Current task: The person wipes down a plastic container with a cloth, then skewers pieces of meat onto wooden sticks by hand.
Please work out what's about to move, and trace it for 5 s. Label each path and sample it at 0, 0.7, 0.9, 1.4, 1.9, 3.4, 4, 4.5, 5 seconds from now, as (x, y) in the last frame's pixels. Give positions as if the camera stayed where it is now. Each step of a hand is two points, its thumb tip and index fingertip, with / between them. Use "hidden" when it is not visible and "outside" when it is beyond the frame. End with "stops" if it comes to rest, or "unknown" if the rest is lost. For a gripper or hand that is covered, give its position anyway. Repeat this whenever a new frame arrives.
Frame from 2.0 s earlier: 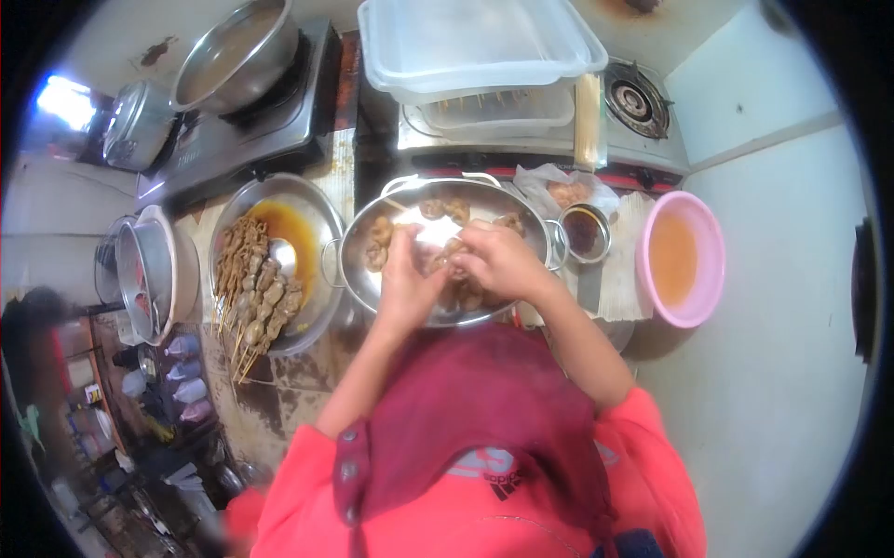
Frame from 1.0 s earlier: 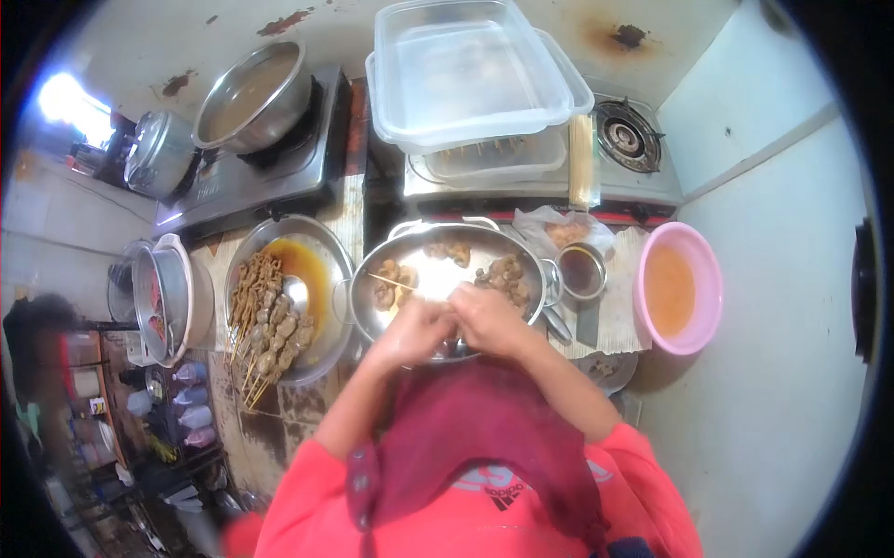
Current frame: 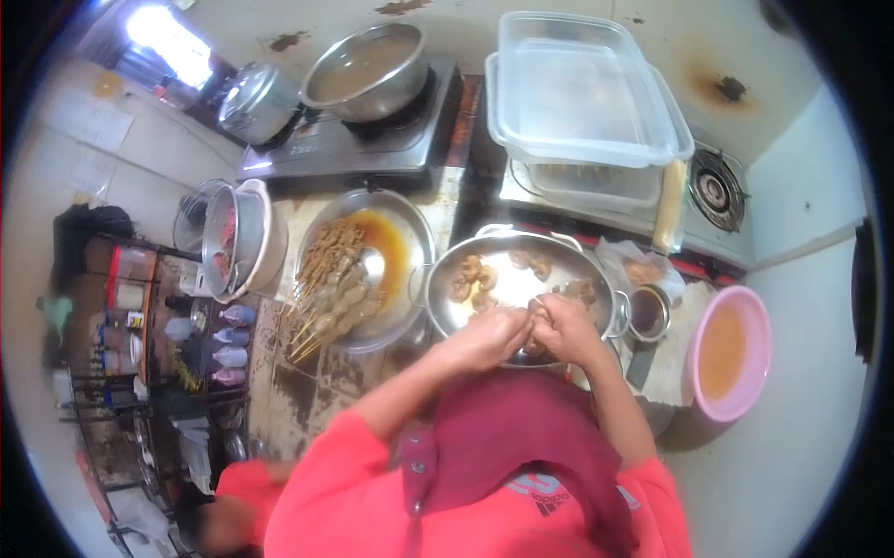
wooden skewer: (539, 307) (533, 274) (502, 297) (555, 266) (558, 265) (534, 320) (545, 322) (540, 324) (555, 328)
long pale piece of meat: (531, 329) (531, 313) (520, 327) (539, 316) (536, 323) (491, 266) (502, 260) (505, 261) (521, 251)
left hand: (527, 326)/(519, 329) (527, 311)/(530, 311) (525, 330)/(523, 336) (539, 334)/(543, 333) (539, 316)/(542, 317) (503, 264)/(509, 269) (506, 248)/(518, 249) (508, 247)/(522, 249) (522, 236)/(536, 227)
right hand: (534, 322)/(542, 315) (534, 312)/(535, 303) (522, 323)/(525, 314) (534, 298)/(533, 298) (551, 273)/(545, 268) (543, 331)/(539, 331) (547, 324)/(538, 322) (541, 319)/(533, 316) (552, 319)/(540, 325)

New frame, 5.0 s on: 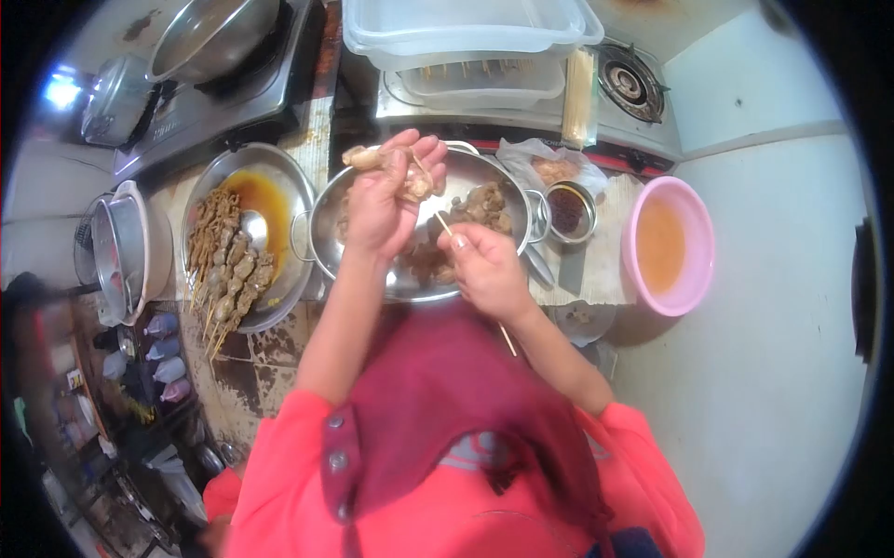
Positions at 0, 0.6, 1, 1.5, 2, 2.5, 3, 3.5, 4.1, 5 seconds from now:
long pale piece of meat: (398, 167) (408, 180) (403, 188) (409, 188) (413, 192) (420, 197) (425, 185) (411, 202) stops
left hand: (395, 149)/(412, 135) (404, 157)/(420, 153) (397, 166)/(418, 165) (400, 166)/(422, 166) (407, 168)/(428, 168) (418, 175)/(438, 174) (391, 172)/(416, 150) (373, 171)/(390, 151) (376, 164)/(389, 155) (396, 176)/(406, 166)
right hand: (454, 241)/(442, 251) (450, 248)/(438, 255) (443, 253)/(431, 263) (445, 245)/(431, 250) (445, 246)/(434, 254) (451, 239)/(436, 242) (460, 234)/(445, 222) (457, 244)/(440, 231) (472, 242)/(456, 231) (477, 249)/(462, 240)

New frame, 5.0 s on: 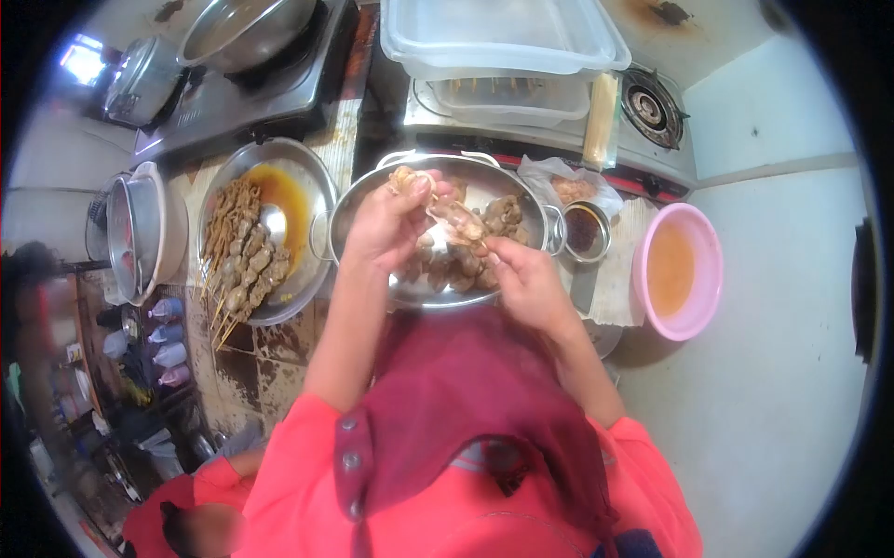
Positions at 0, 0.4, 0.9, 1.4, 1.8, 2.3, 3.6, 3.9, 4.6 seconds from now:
long pale piece of meat: (444, 209) (443, 217) (448, 203) (450, 211) (449, 209) (457, 195) (452, 201) (451, 195) (438, 171)
left hand: (426, 184)/(435, 175) (433, 194)/(441, 190) (409, 162)/(431, 152) (430, 175)/(446, 176) (432, 174)/(445, 177) (433, 163)/(451, 157) (429, 162)/(440, 158) (424, 157)/(436, 145) (439, 164)/(458, 160)
right hand: (498, 261)/(484, 252) (493, 269)/(482, 254) (487, 253)/(471, 249) (489, 263)/(480, 252) (479, 256)/(463, 257) (482, 244)/(473, 239) (478, 251)/(469, 238) (477, 244)/(467, 240) (479, 244)/(467, 231)

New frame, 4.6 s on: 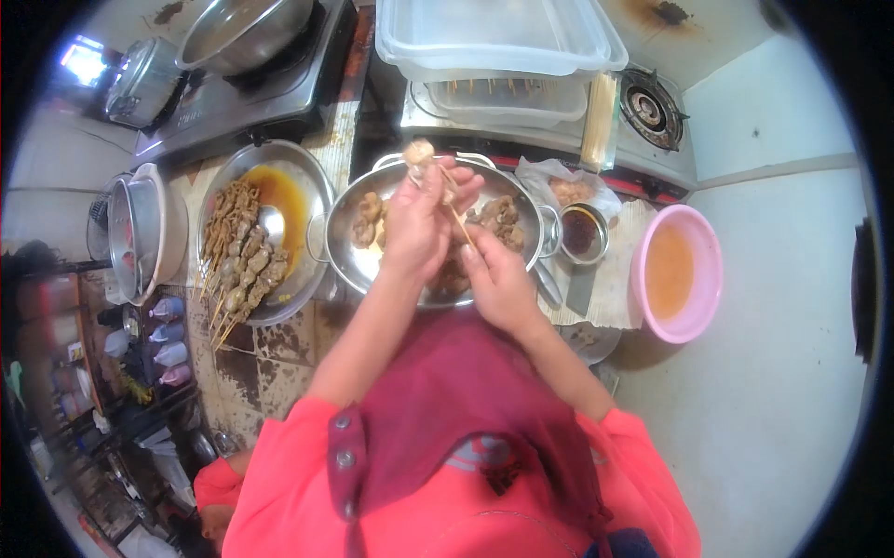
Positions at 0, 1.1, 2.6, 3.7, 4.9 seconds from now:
wooden skewer: (472, 246) (461, 249) (462, 266) (462, 259) (475, 260)
long pale piece of meat: (430, 174) (425, 180) (428, 218) (425, 212) (437, 217)
left hand: (431, 167)/(451, 162) (430, 176)/(450, 185) (377, 164)/(396, 157) (401, 170)/(416, 161) (411, 177)/(420, 178)
right hand: (472, 247)/(460, 234) (459, 248)/(449, 243) (471, 274)/(462, 263) (465, 265)/(457, 262) (484, 269)/(473, 268)

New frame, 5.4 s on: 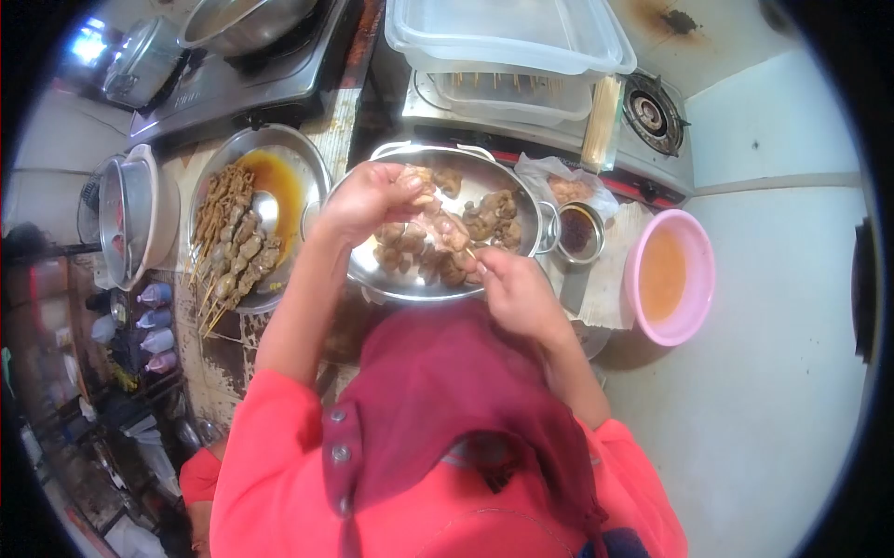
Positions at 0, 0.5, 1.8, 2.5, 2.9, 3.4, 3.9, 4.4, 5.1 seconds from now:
wooden skewer: (478, 261) (473, 247) (465, 236) (459, 232) (447, 262) (428, 265) (372, 253) (398, 222) (423, 199)
long pale piece of meat: (437, 218) (441, 198) (439, 179) (436, 177) (395, 177) (377, 204) (363, 236) (384, 208) (413, 182)
left hand: (421, 179)/(428, 184) (424, 161)/(442, 159) (404, 134)/(429, 126) (417, 136)/(434, 136) (368, 136)/(386, 125) (341, 156)/(358, 158) (334, 194)/(353, 193) (387, 194)/(399, 191) (383, 142)/(395, 137)
right hand: (485, 270)/(474, 265) (477, 256)/(466, 257) (466, 243)/(450, 245) (461, 239)/(452, 236) (460, 277)/(451, 266) (445, 287)/(434, 275) (381, 266)/(367, 271) (403, 254)/(396, 243) (442, 227)/(424, 229)

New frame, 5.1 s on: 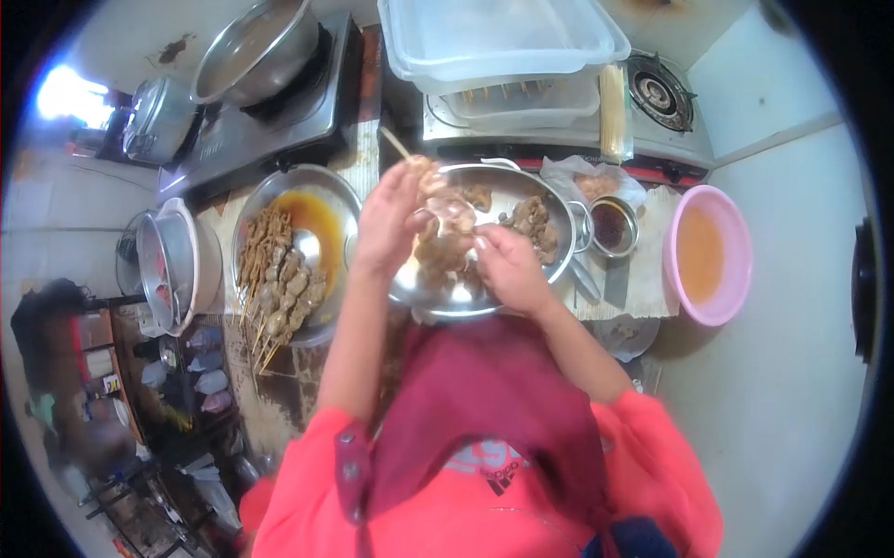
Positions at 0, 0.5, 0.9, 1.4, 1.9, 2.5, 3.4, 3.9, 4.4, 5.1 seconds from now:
wooden skewer: (457, 216) (510, 214) (462, 232) (451, 240) (453, 210) (405, 266) (424, 222) (488, 205) (480, 249) (489, 260)
long pale piece of meat: (444, 202) (498, 191) (433, 218) (430, 232) (440, 203) (389, 265) (406, 209) (474, 188) (461, 229) (471, 252)
small brown piece of meat: hidden (424, 254) (458, 253) (469, 263) (461, 272) (432, 277) (451, 276) (412, 237) (362, 182) (369, 181)
left hand: (409, 168)/(420, 162) (434, 257)/(424, 256) (460, 265)/(452, 260) (469, 273)/(465, 271) (449, 257)/(461, 259) (446, 297)/(446, 293) (475, 282)/(481, 293) (402, 222)/(414, 219) (363, 171)/(379, 166) (387, 174)/(389, 176)
right hand: (478, 240)/(462, 245) (517, 239)/(505, 242) (462, 261)/(461, 246) (478, 269)/(475, 257) (462, 242)/(456, 234) (446, 288)/(440, 263) (437, 255)/(438, 252) (502, 232)/(501, 244) (502, 272)/(490, 263) (516, 280)/(509, 279)

